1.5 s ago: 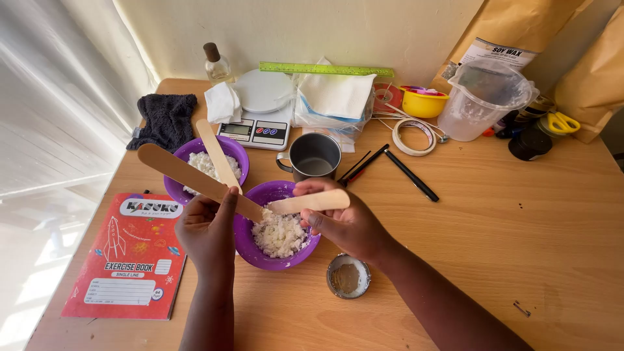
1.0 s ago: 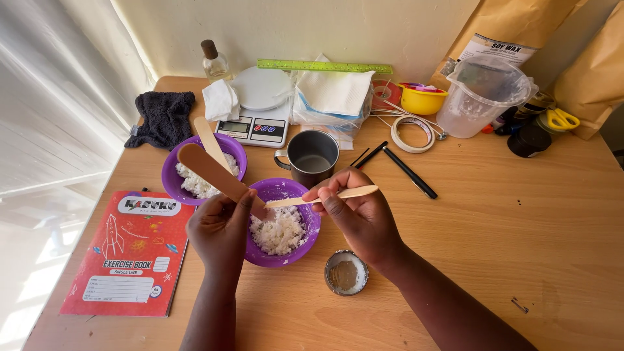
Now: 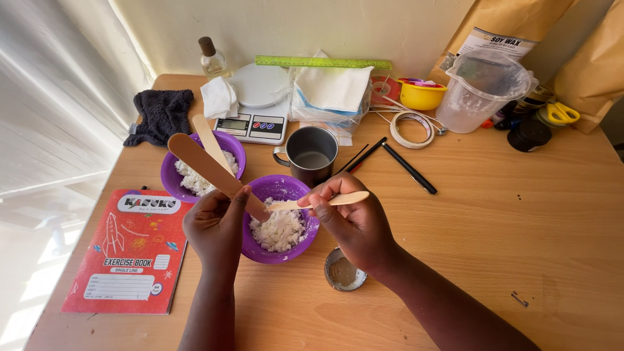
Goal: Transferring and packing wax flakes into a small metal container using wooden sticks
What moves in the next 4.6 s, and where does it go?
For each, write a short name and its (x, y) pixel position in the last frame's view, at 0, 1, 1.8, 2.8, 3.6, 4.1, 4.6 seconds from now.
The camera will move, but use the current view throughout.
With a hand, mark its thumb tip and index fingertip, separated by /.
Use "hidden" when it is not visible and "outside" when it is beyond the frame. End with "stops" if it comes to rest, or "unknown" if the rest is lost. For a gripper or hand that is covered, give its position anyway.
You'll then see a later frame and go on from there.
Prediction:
wide wooden craft stick: (219, 177) (226, 179) (225, 179) (200, 180) (227, 183) (217, 184) (223, 185)
wide wooden craft stick: (317, 202) (316, 205) (310, 213) (313, 213) (324, 203) (315, 213) (323, 206)
left hand: (248, 187)/(242, 194) (255, 191)/(248, 196) (255, 189)/(247, 195) (228, 189)/(229, 187) (239, 186)/(243, 183) (229, 187)/(234, 186) (236, 189)/(241, 188)
right hand: (314, 198)/(321, 205) (308, 204)/(316, 211) (300, 215)/(308, 218) (303, 217)/(312, 218) (319, 199)/(324, 206) (301, 217)/(309, 220) (317, 202)/(323, 210)

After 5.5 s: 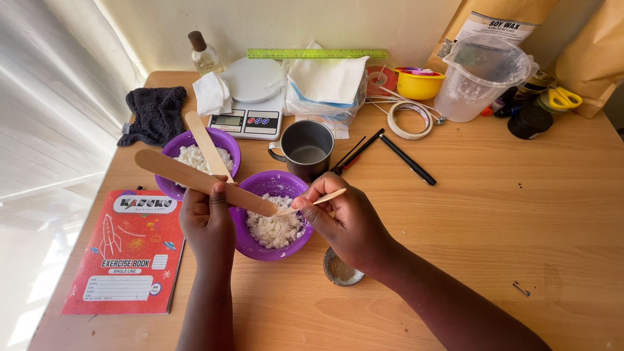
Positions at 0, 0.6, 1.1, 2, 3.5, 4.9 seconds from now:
wide wooden craft stick: (207, 182) (208, 183) (208, 182) (207, 183) (155, 202) (442, 204)
wide wooden craft stick: (310, 204) (315, 201) (310, 204) (297, 222) (310, 179) (315, 181)
small round metal container: (344, 264) (344, 264) (344, 264) (344, 264) (344, 264) (385, 245)
left hand: (217, 183)/(224, 181) (217, 184)/(223, 183) (220, 185)/(226, 183) (225, 186)/(228, 183) (169, 193)/(173, 187) (383, 271)/(376, 223)
right hand: (301, 203)/(309, 209) (302, 197)/(311, 204) (296, 203)/(304, 209) (287, 238)/(293, 233) (338, 160)/(346, 147) (494, 157)/(450, 181)

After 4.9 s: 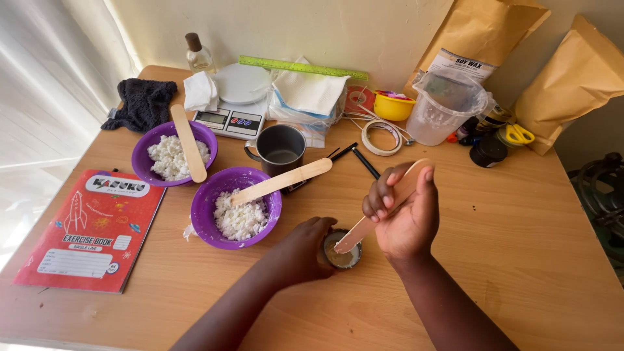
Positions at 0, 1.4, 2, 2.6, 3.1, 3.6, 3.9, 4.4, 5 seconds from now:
wide wooden craft stick: (384, 206) (364, 201) (369, 194) (374, 196) (366, 206) (365, 203) (367, 201) (367, 203) (362, 209)
small round metal container: (342, 249) (337, 225) stops
left hand: (337, 272)/(336, 227) (346, 246)/(334, 215) (348, 248)/(334, 214) stops
right hand: (429, 168)/(392, 186) (368, 185)/(367, 210) (378, 169)/(378, 196) (380, 170)/(379, 200) (365, 190)/(362, 216) (365, 186)/(361, 211) (367, 182)/(363, 206) (366, 182)/(363, 208) (353, 192)/(357, 221)

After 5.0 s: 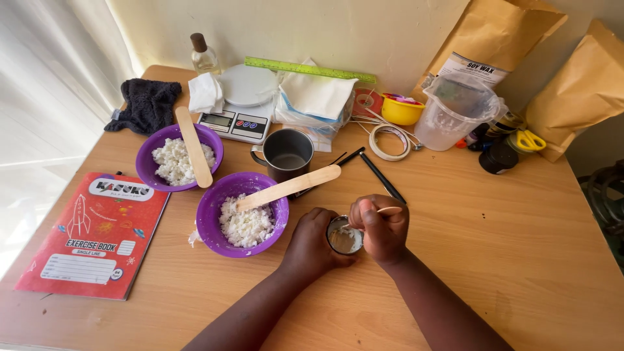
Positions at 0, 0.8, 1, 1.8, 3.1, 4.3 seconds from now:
wide wooden craft stick: (371, 217) (372, 215) (368, 210) (365, 225) (362, 231) (362, 214)
right hand: (362, 199)/(366, 229) (370, 198)/(370, 225) (362, 194)/(366, 220) (357, 209)/(362, 235) (352, 218)/(355, 238) (352, 201)/(358, 226)

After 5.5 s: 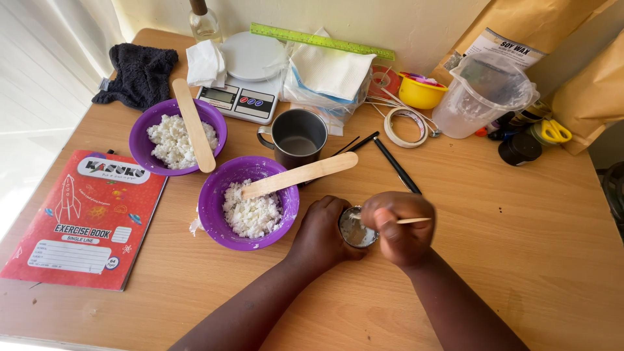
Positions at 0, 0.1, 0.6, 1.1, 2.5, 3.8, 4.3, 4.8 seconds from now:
wide wooden craft stick: (393, 220) (404, 211) (395, 213) (393, 200) (400, 214) (398, 205) (399, 218) (393, 213)
right hand: (375, 212)/(380, 235) (399, 199)/(401, 225) (395, 202)/(398, 224) (394, 190)/(402, 210) (398, 209)/(405, 226) (396, 194)/(401, 216) (394, 205)/(394, 229) (386, 200)/(391, 222)

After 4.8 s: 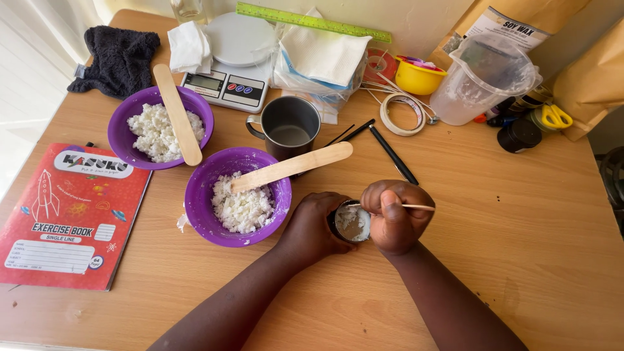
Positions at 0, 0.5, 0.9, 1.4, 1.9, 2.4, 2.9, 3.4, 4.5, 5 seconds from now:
wide wooden craft stick: (390, 206) (404, 195) (402, 209) (390, 213) (387, 194) (403, 205) (390, 215) (375, 220) (382, 228) (384, 195)
left hand: (349, 242)/(354, 205) (345, 249)/(351, 181) (351, 250)/(352, 203) (352, 245)/(355, 205) (349, 247)/(355, 209) (350, 253)/(358, 211) (349, 248)/(355, 214) (347, 249)/(356, 217) (354, 244)/(355, 207) (353, 249)/(356, 206)
right hand: (383, 193)/(388, 216) (411, 168)/(413, 197) (397, 195)/(401, 220) (383, 200)/(388, 222) (379, 182)/(385, 205) (401, 196)/(409, 218) (376, 209)/(387, 226) (349, 227)/(372, 233) (364, 221)/(370, 236) (378, 186)/(384, 205)

